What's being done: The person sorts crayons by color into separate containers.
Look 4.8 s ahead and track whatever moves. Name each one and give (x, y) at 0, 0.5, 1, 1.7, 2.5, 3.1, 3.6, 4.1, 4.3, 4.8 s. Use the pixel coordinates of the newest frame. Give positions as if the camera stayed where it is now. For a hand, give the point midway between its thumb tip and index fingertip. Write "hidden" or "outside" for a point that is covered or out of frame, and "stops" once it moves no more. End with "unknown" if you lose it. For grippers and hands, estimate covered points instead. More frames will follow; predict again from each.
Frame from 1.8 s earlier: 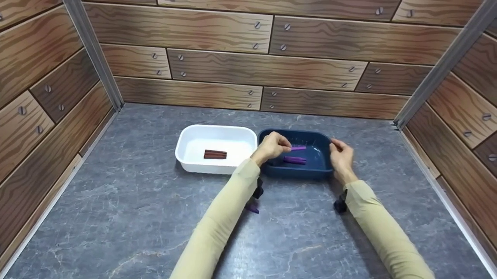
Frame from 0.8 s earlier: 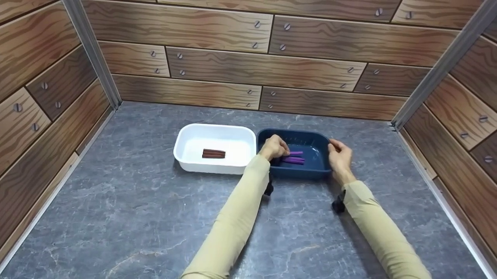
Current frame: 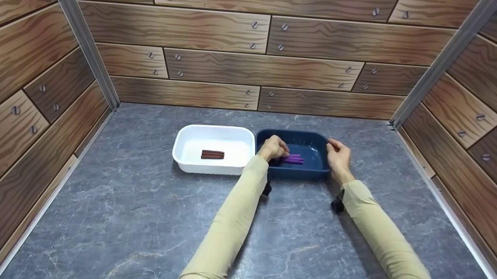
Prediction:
left hand: (295, 157) (299, 150) (292, 150) (281, 160) (263, 177) (256, 190) (250, 200) (246, 205) stops

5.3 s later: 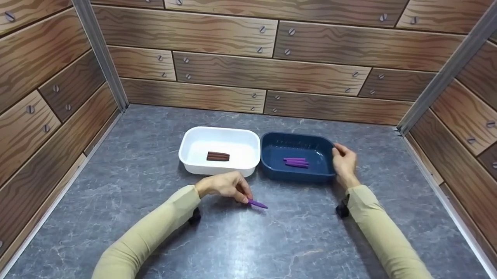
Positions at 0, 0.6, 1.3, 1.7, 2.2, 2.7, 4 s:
purple crayon: (256, 204) (267, 196) (275, 184) (279, 175) (287, 162) (293, 151) (294, 156)
left hand: (257, 204) (266, 197) (275, 186) (278, 177) (285, 165) (291, 156) (294, 159)

